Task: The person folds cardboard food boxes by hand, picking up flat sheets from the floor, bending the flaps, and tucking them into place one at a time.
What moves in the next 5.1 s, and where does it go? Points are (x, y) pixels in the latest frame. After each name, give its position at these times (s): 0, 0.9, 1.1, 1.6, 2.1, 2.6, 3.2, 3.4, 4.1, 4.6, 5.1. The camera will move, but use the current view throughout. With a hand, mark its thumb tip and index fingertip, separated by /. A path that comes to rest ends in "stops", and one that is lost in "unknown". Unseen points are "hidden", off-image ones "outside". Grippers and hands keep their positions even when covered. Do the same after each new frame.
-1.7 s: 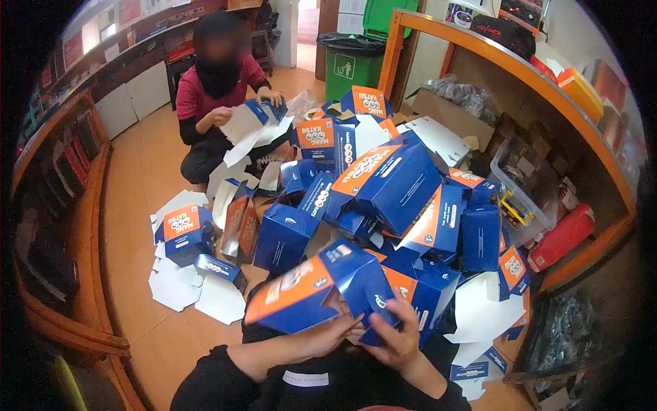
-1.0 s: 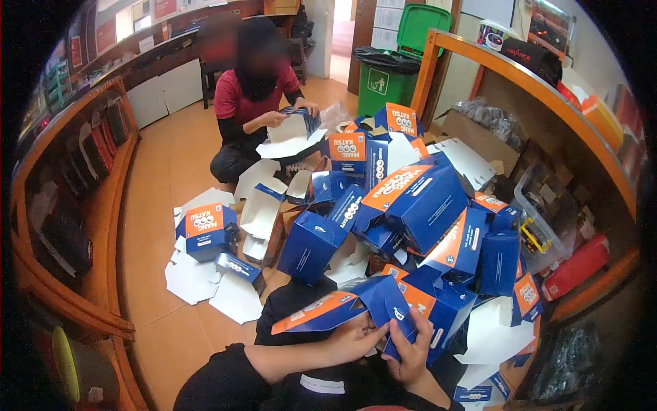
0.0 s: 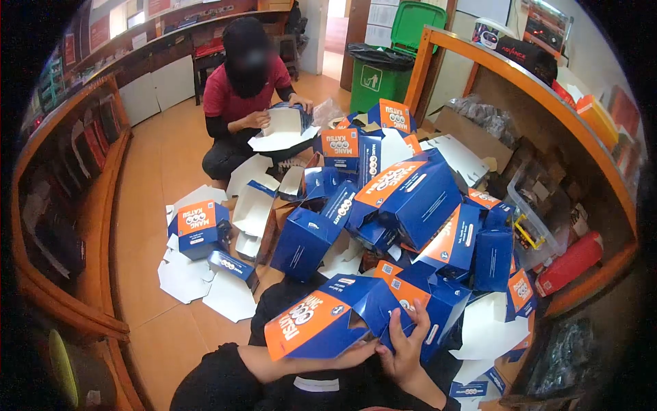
blue and orange cardboard food box: (339, 319) (352, 301) (386, 293) (380, 313) (405, 310) (391, 334) (496, 250) (487, 275) stops
blue and orange cardboard food box: (185, 274) (185, 274) (185, 274) (185, 274) (185, 274) (185, 274) (185, 274) (185, 274) (182, 272) (167, 273) (100, 232)
left hand: (366, 330)/(372, 315) (365, 335)/(374, 314) (348, 325)/(339, 290) (332, 351)/(325, 278) (310, 350)/(306, 253) (348, 386)/(378, 303) (292, 295)/(278, 255) (240, 282)/(230, 269) (179, 289)/(179, 290) (156, 295)/(150, 290) (99, 284)/(88, 280)
right hand: (369, 345)/(390, 311) (389, 329)/(434, 289) (430, 319)/(462, 294) (406, 331)/(413, 303) (440, 315)/(426, 300) (426, 317)/(409, 309) (506, 294)/(497, 278) (470, 293)/(457, 282) (439, 288)/(431, 271) (448, 292)/(442, 270) (460, 322)/(456, 292)

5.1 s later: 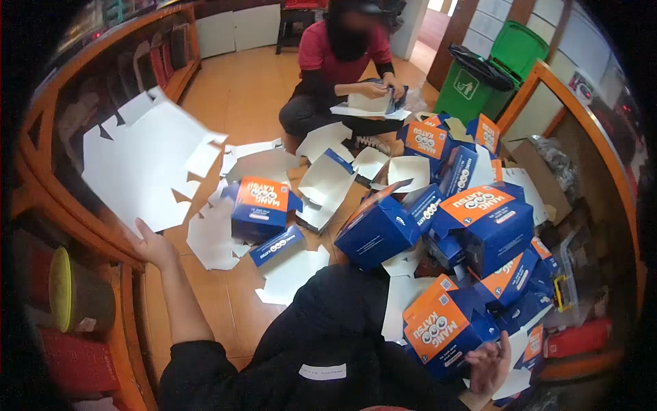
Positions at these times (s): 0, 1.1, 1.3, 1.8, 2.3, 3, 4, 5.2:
blue and orange cardboard food box: (152, 159) (448, 388) (449, 385) (476, 385) (456, 382) (475, 345) (438, 323) (433, 353)
left hand: (137, 220)/(122, 212) (411, 366)/(402, 370) (431, 372)/(433, 372) (451, 367)/(451, 366) (450, 368)/(459, 363) (457, 359)/(477, 337) (423, 295)/(432, 260) (429, 358)/(434, 357)
right hand: (504, 360)/(506, 331) outside/(474, 400) (439, 397)/(447, 388) (467, 387)/(498, 365) (464, 381)/(474, 369) (452, 393)/(483, 361) (442, 377)/(477, 353) (430, 376)/(443, 363)

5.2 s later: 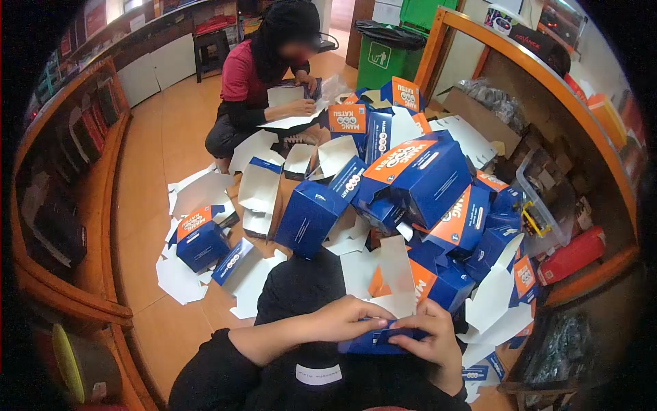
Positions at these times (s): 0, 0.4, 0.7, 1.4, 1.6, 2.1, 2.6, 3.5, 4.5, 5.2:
blue and orange cardboard food box: (382, 319) (382, 316) (367, 270) (364, 295) (488, 242) (497, 178) stops
blue and orange cardboard food box: (182, 277) (182, 277) (182, 277) (182, 277) (182, 277) (182, 277) (182, 277) (181, 268) (200, 241) (206, 276)
open blue box with white lid: (240, 267) (240, 267) (240, 267) (240, 267) (240, 267) (234, 264) (231, 270) (261, 251) stops
left hand: (384, 325)/(393, 322) (379, 318)/(396, 311) (369, 293)/(365, 257) (368, 327)/(379, 301) (345, 329)/(374, 311) (228, 278)/(227, 275) (209, 279)/(200, 278) (203, 287)/(195, 279) (202, 268)/(199, 260) (155, 228)/(153, 221)
right hand: (393, 343)/(399, 326) (389, 341)/(393, 308) (374, 344)/(384, 318) (399, 314)/(412, 284) (490, 279)/(517, 273) (456, 261)/(469, 244) (440, 256)/(442, 247) (460, 268)/(460, 264) (489, 296)/(491, 289) (468, 301)/(471, 296)

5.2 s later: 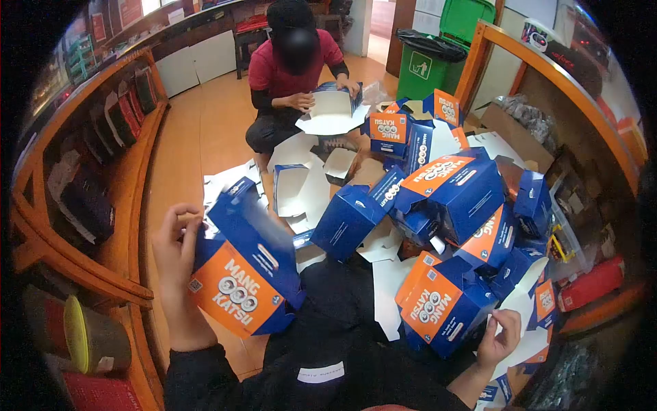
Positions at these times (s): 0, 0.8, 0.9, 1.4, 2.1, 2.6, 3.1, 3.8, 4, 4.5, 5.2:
blue and orange cardboard food box: (244, 269) (362, 328) (382, 312) (420, 351) (435, 342) (454, 297) (426, 307) (407, 283) (415, 282) (414, 308) (407, 324)
left hand: (197, 218)/(195, 211) (226, 303)/(232, 298) (259, 318)/(263, 247) (381, 369)/(395, 356) (438, 336)/(442, 338) (433, 294)/(446, 279) (444, 333)/(459, 308) (432, 331)/(451, 305) (399, 305)/(421, 273) (420, 358)/(429, 356) (413, 336)/(417, 328)
right hand: (492, 317)/(495, 313) (436, 332)/(447, 289) (454, 332)/(466, 304) (494, 336)/(509, 330) (475, 344)/(487, 337) (424, 380)/(444, 359) (468, 366)/(494, 307) (437, 329)/(467, 287) (441, 337)/(500, 305) (435, 320)/(440, 318) (441, 338)/(443, 320)

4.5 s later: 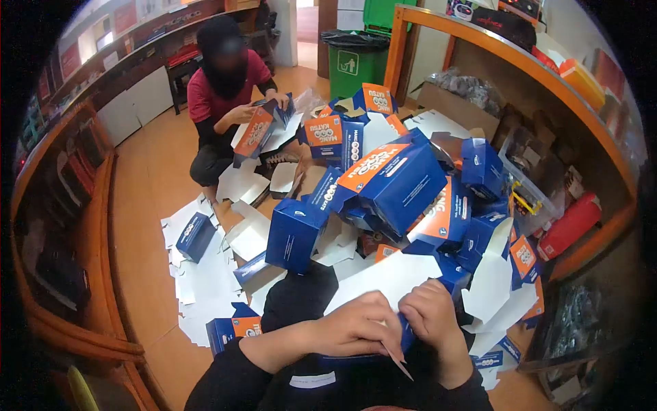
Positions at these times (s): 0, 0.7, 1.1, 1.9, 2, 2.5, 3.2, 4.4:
blue and orange cardboard food box: (380, 303) (378, 321) (383, 316) (342, 296) (346, 292) (488, 163) (423, 208) (423, 208)
left hand: (387, 354)/(396, 349) (381, 332)/(385, 322) (383, 320)/(392, 319) (360, 296)/(355, 267) (368, 301)/(367, 273) (320, 309)/(332, 304) (201, 328)/(190, 341) (196, 315)/(186, 313)
right hand: (398, 312)/(404, 308) (409, 327)/(408, 309) (407, 322)/(415, 312) (379, 338)/(382, 305) (376, 327)/(378, 295) (475, 237)/(511, 224) (459, 249)/(488, 232) (405, 326)/(411, 276)

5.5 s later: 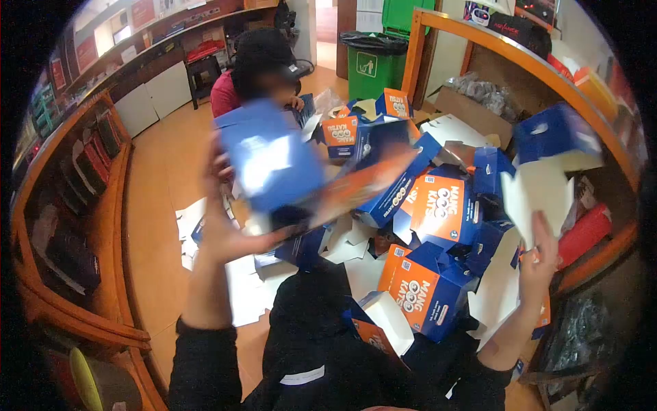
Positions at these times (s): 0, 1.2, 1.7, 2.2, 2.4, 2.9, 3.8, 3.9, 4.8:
blue and orange cardboard food box: (287, 170) (432, 131) (342, 140) stops
blue and orange cardboard food box: (380, 327) (398, 319) (394, 323) (515, 131) (499, 153) (449, 167) stops
blue and orange cardboard food box: (546, 170) (502, 215) stops
left hand: (289, 235)/(218, 137) (430, 182)/(449, 160) (344, 212)/(342, 182) (256, 292)/(249, 277) (269, 319)/(254, 299) (266, 303)/(257, 294) (269, 281)/(247, 268) (268, 281)/(250, 266) (248, 259)/(245, 260)
right hand: (534, 248)/(536, 215) (426, 373)/(420, 335) (429, 332)/(426, 321) (544, 210)/(543, 189) (531, 210)/(528, 193) (518, 244)/(535, 211) (519, 294)/(530, 281) (527, 301)/(536, 292) (534, 304)/(538, 294)

